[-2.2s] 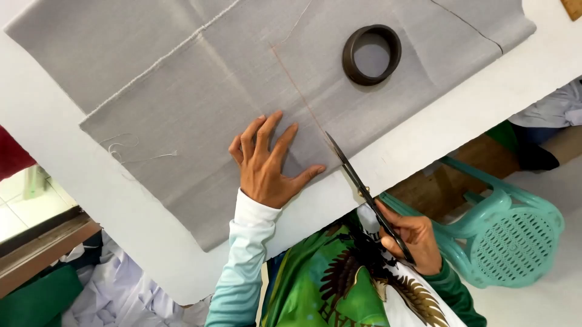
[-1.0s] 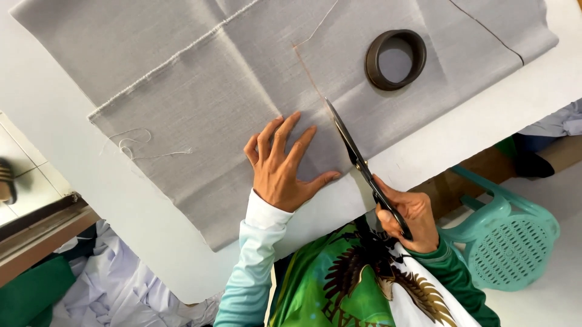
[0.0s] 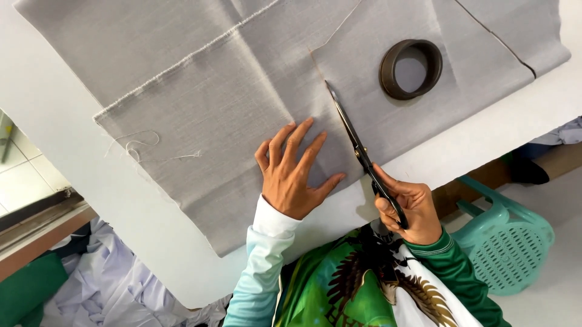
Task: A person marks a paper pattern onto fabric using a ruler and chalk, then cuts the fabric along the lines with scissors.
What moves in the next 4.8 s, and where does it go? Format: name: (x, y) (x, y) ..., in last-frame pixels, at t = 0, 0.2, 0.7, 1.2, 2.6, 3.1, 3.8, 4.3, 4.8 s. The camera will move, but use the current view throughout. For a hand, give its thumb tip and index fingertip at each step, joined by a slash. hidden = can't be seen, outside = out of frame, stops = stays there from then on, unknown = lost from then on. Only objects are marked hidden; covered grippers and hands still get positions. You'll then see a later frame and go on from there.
black tailor's scissors: (360, 152) (355, 139) (351, 132) (349, 124) (561, 157) outside outside stops
small dark ring weight: (410, 69) (410, 69) (410, 69) (410, 69) (410, 69) (412, 73) (424, 80) (248, 79) (214, 145)
orange tailor's chalk: hidden hidden hidden hidden outside outside outside outside (336, 67)
gray fabric sleeve piece: hidden hidden hidden hidden (401, 77) (401, 77) (401, 77) (401, 77) (403, 58)
left hand: (345, 176)/(325, 136) (344, 174)/(325, 135) (342, 171)/(323, 135) (341, 171)/(323, 136) (350, 114)/(344, 98) (447, 87)/(425, 32) (453, 91)/(419, 51) (295, 73)/(230, 59) (250, 127)/(191, 141)
right hand: (376, 204)/(374, 171) (373, 189)/(370, 159) (373, 182)/(368, 150) (366, 174)/(364, 142) (529, 212)/(561, 168) (576, 86)/outside outside outside (326, 81)/(341, 70)

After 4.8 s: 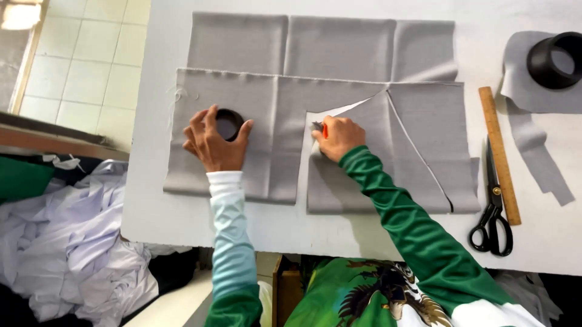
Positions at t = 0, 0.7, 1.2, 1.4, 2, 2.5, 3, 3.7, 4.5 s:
orange tailor's chalk: (324, 131) (390, 168) (521, 201) (511, 234) (464, 223) (440, 249) (532, 288) (459, 248) (365, 213)
gray fabric sleeve piece: (375, 159) (388, 165) (370, 165) (351, 172) (344, 177) (342, 178) (344, 176) (326, 179) (311, 167)
left hand: (252, 125)/(216, 108) (356, 171)/(361, 184) (275, 167)/(277, 163) (247, 209)/(249, 207) (417, 223)/(424, 209) (418, 242)/(431, 201) (445, 247)/(444, 210) (334, 216)/(341, 215) (346, 227)/(372, 194)
right hand: (313, 134)/(326, 135) (366, 163)/(376, 170) (494, 183)/(493, 195) (482, 222)/(483, 225) (462, 222)/(466, 239) (441, 241)/(457, 254) (540, 284)/(573, 309) (465, 248)/(452, 251) (363, 212)/(373, 220)

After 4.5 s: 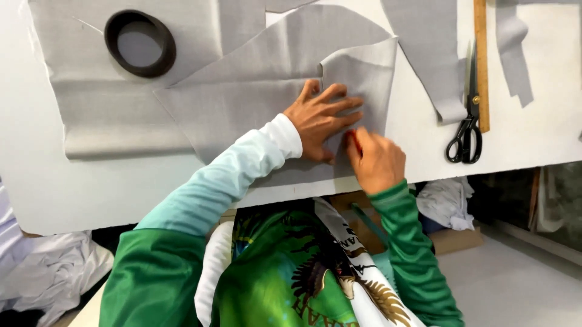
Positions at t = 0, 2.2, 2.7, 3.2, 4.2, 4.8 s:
black tailor's scissors: (475, 100) (475, 100) (475, 100) (475, 100) (505, 104) outside
wooden ruler: (482, 62) (482, 62) (482, 62) (482, 62) (440, 61) (517, 2)
gray fabric sleeve piece: (282, 91) (553, 153) hidden hidden hidden hidden
gray fabric offcut with long tails: (514, 32) (514, 32) (514, 32) (514, 32) outside outside
right hand: (349, 140)/(360, 148) outside unknown

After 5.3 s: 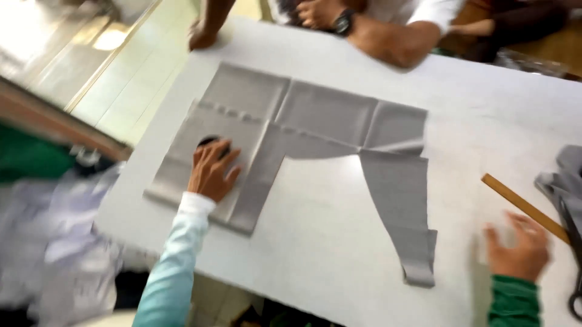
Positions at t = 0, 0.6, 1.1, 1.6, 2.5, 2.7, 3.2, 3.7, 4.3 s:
black tailor's scissors: (576, 243) (568, 254) (518, 278) (462, 303) (264, 158) (264, 164) (265, 146) (267, 145) outside
large gray fabric sheet: (286, 134) (281, 124) (314, 138) (292, 136) (266, 121) (267, 118) (260, 109) (261, 105) (291, 110)
left hand: (242, 162)/(240, 149) (332, 156)/(344, 137) (322, 143)/(326, 134) (320, 130)/(322, 125) (314, 126)/(314, 117) (314, 125)/(314, 114) (311, 125)/(310, 115) (316, 127)/(315, 117) (383, 168)/(374, 159)
right hand: (492, 224)/(508, 212) (580, 283)/outside unknown

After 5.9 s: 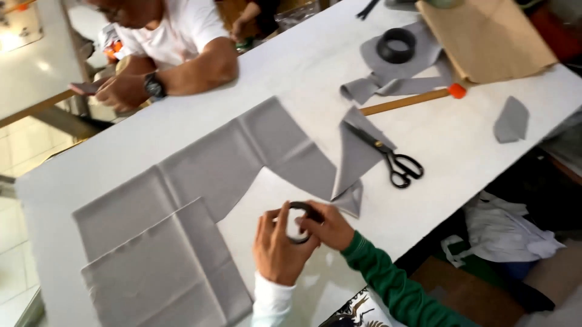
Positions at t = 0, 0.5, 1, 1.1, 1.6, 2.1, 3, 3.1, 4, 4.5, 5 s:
small dark ring weight: (299, 223) (381, 81) hidden hidden hidden (368, 87) stops
large gray fabric sheet: (209, 195) (209, 195) (192, 228) (203, 229) (211, 226) (117, 184) (140, 292) (140, 281) (178, 241) (138, 259) (126, 295)
left hand: (312, 234)/(287, 203) (345, 235)/(333, 223) (221, 263)/(182, 263) (244, 265)/(208, 264) (161, 257)/(152, 258) (38, 198)/(26, 193) outside outside/(203, 322) (242, 241)/(240, 240) (250, 291)/(258, 255) outside
right hand: (300, 221)/(293, 209) (380, 66)/(385, 66) unknown

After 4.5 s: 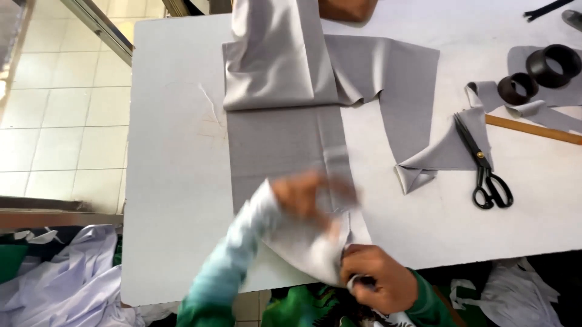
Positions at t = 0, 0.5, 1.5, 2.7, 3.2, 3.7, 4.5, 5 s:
large gray fabric sheet: (296, 127) (268, 151) (267, 163) (235, 111) (274, 139) (287, 113) (280, 117) (280, 117)
left hand: (334, 214)/(348, 188) (300, 305)/(287, 254) outside unknown
right hand: (355, 280)/(350, 282) (362, 255)/(355, 253) (355, 320)/(346, 316) (252, 252)/(227, 227) (332, 255)/(334, 252) (307, 97)/(312, 94) (323, 150)/(329, 138) (324, 210)/(322, 196)

